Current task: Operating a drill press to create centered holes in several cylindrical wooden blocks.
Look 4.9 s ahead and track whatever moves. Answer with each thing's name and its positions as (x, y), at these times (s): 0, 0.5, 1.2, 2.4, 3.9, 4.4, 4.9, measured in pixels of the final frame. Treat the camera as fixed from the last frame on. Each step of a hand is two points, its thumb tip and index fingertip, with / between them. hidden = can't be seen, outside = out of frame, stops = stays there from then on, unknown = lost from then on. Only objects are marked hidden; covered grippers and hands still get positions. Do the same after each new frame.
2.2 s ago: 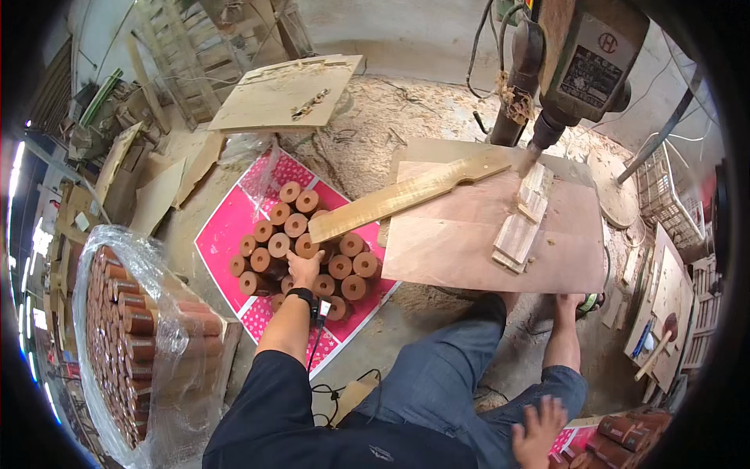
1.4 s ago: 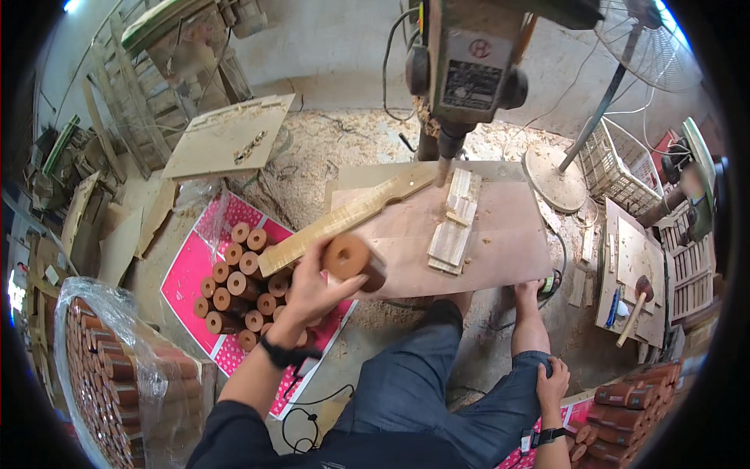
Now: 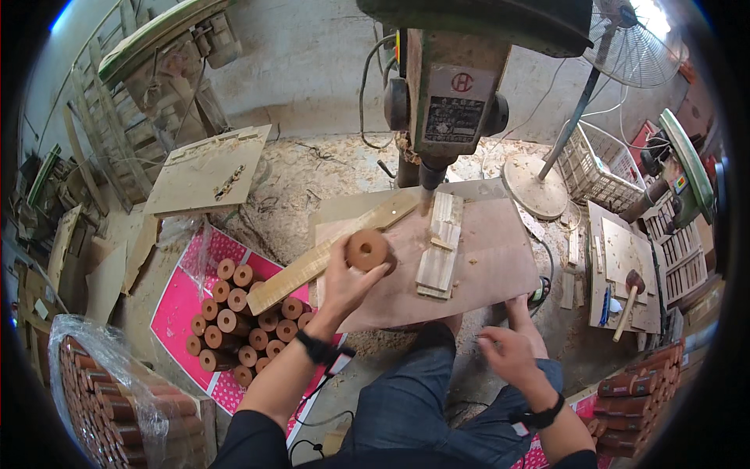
brown cylindrical wooden block: (369, 253) (367, 309) (407, 233) (415, 226) stops
long flat wooden clamping lever: (328, 254) (328, 254) (328, 254) (328, 254) (395, 297) stops
orange drill press feed handle: (504, 64) (504, 64) (504, 64) (504, 64) (504, 64) (506, 76) (564, 121)
left hand: (384, 266)/(353, 236) (371, 323)/(366, 287) (416, 251)/(393, 222) (416, 247)/(400, 218) (415, 348)/(397, 341) stops
right hand: (482, 340)/(484, 332) (541, 358)/(542, 355) (540, 373)/(547, 366) (539, 372)/(545, 368) (557, 240)/(555, 232) (568, 34)/(528, 42) (600, 103)/(560, 105)

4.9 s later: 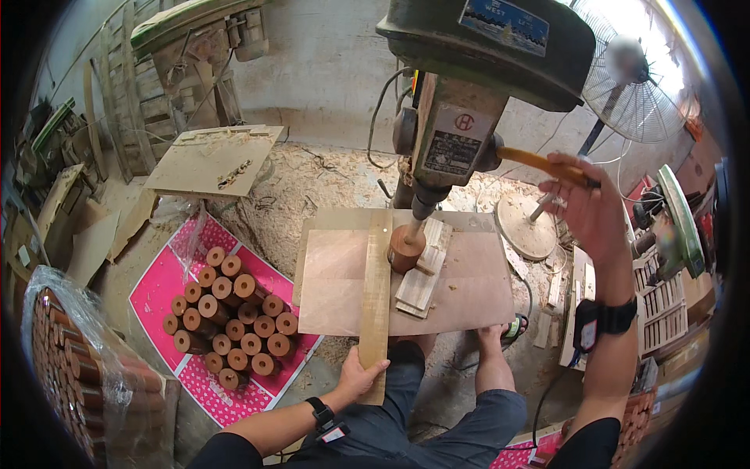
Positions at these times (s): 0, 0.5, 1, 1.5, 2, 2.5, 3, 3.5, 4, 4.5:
orange drill press feed handle: (547, 166) (497, 214) (492, 181) (504, 159) (523, 121) (510, 156) (498, 183) (487, 206) (503, 214) (537, 132)
right hand: (588, 154)/(551, 152) (502, 254)/(498, 241) (495, 166)/(490, 155) (545, 82)/(534, 75) (583, 92)/(574, 79) (539, 101)/(546, 83) (493, 143)/(483, 145) (497, 207)/(477, 221) (514, 236)/(512, 248) (584, 120)/(570, 126)

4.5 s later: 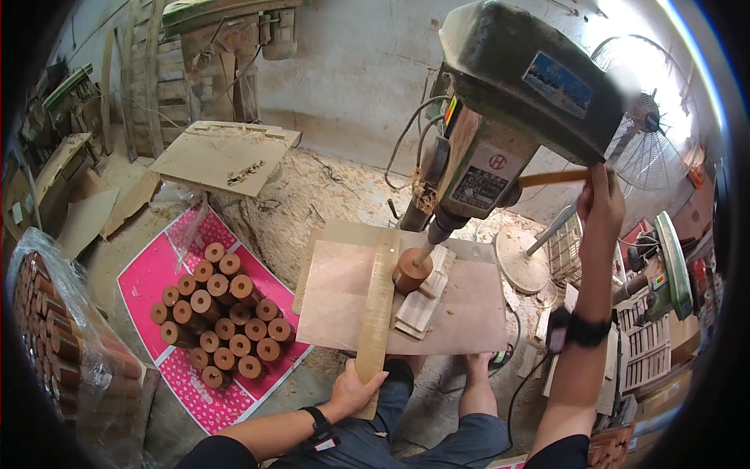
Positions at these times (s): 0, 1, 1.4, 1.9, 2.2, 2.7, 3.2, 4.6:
brown cylindrical wooden block: (412, 270) (412, 270) (411, 268) (399, 362) (491, 430) outside outside hidden
long flat wooden clamping lever: (376, 324) (323, 267) stops
orange drill press feed handle: (555, 177) (525, 148) stops
left hand: (385, 375)/(358, 367) (349, 289)/(326, 253) (415, 288)/(400, 255) (380, 342)/(396, 356) (452, 448)/(467, 415) (377, 431)/(380, 425) (424, 426)/(441, 412) (294, 380)/(291, 338)
right hand: (598, 170)/(584, 173) (528, 404)/(522, 404) (536, 431)/(531, 430) (438, 419)/(446, 401) (467, 446)/(493, 415) outside outside (490, 433)/(503, 423)

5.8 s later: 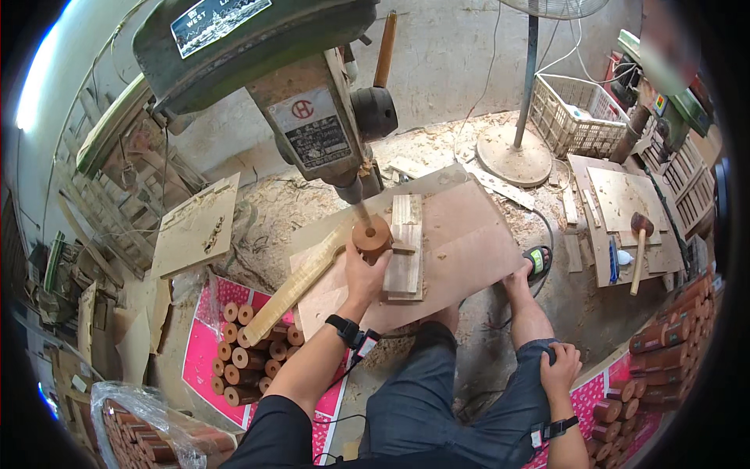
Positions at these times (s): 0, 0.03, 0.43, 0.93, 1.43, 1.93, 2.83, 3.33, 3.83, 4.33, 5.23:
long flat wooden clamping lever: (299, 281) (299, 281) (309, 270) (371, 310) (374, 308) stops
orange drill press feed handle: (384, 50) (384, 50) (384, 50) (384, 50) (387, 60) (391, 79) (429, 161) (416, 120) (392, 61) (393, 69) (396, 91)
left hand: (389, 251)/(363, 231) (390, 252)/(363, 231) (275, 293)/(254, 291) (396, 352)/(396, 359) (398, 351)/(392, 351) stops
right hand: (547, 357)/(555, 348) (547, 357)/(555, 348) (547, 356)/(555, 348) (547, 352)/(554, 342) (452, 59)/(446, 67) (473, 9)/(459, 47) (444, 188)/(445, 187) (420, 24)/(411, 18) (438, 3)/outside (422, 105)/(419, 104) (483, 51)/(479, 54)

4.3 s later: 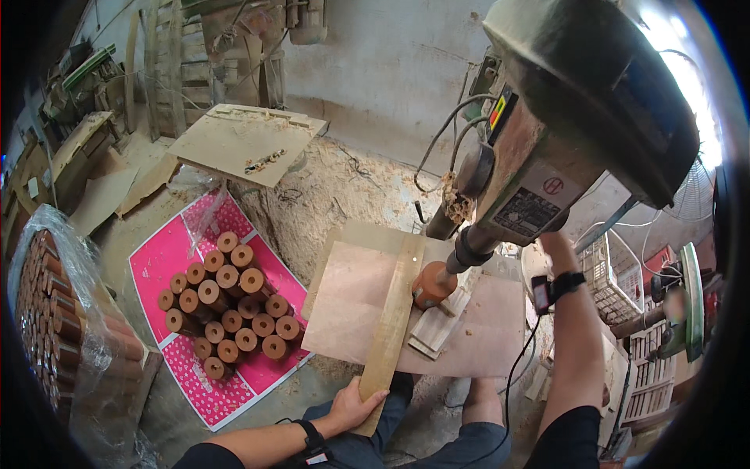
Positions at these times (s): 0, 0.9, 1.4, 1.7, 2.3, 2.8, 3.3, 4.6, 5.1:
brown cylindrical wooden block: (434, 285) (434, 285) (434, 285) (434, 285) (428, 282) (463, 457) outside hidden hidden
brown cylindrical wooden block: hidden hidden hidden hidden hidden hidden hidden (312, 384) (330, 408)
long flat wooden clamping lever: (390, 335) (390, 335) (387, 337) (357, 290) (339, 283) stops
orange drill press feed handle: (599, 201) (606, 233) (569, 184) (574, 167) stops
left hand: (386, 393)/(366, 385) (386, 391)/(367, 383) (386, 393)/(359, 371) (302, 336)/(282, 303) (434, 303)/(420, 266) (421, 454)/(458, 423) (358, 410)/(365, 385) (301, 399)/(294, 362) (323, 421)/(321, 371)
right hand: (539, 202)/(533, 197) (648, 243)/(637, 234) (574, 172)/(563, 179) (541, 382)/(539, 373) outside/(501, 465) (435, 468)/(489, 432) outside (463, 448)/(471, 434) (371, 400)/(397, 372)

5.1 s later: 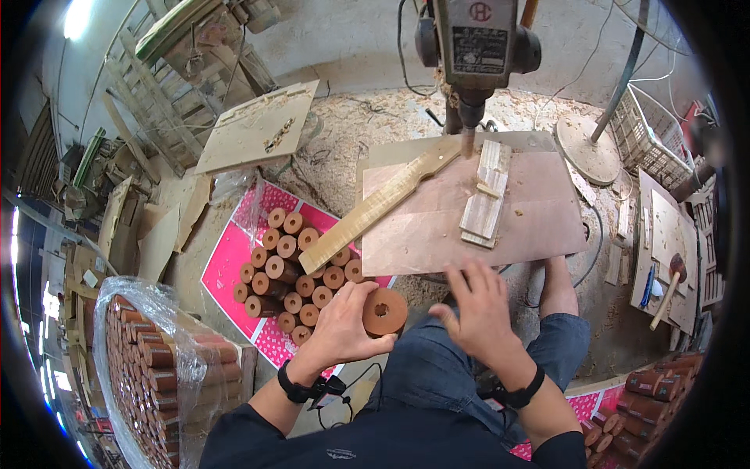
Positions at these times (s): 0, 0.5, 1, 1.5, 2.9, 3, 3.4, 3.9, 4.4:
brown cylindrical wooden block: (383, 313) (415, 213) (452, 178) (464, 172) stops
long flat wooden clamping lever: (379, 203) (379, 203) (379, 203) (379, 203) (434, 232) (433, 230) (438, 244) stops
orange drill press feed handle: (529, 14) (529, 14) (529, 14) (529, 14) (531, 0) outside outside (586, 29) (584, 17)
left hand: (390, 336)/(375, 284) (421, 227)/(396, 195) (453, 201)/(437, 175) (466, 195)/(449, 176) (438, 286)/(435, 273) (438, 287)/(425, 281) (442, 286)/(435, 275) (452, 288)/(439, 287) (449, 288)/(438, 287)
right hand: (431, 301)/(450, 265) (547, 305)/(558, 283) (566, 334)/(577, 327) (567, 334)/(576, 327) (546, 4)/(528, 3) outside outside (627, 12)/(573, 21) (621, 3)/(570, 12)

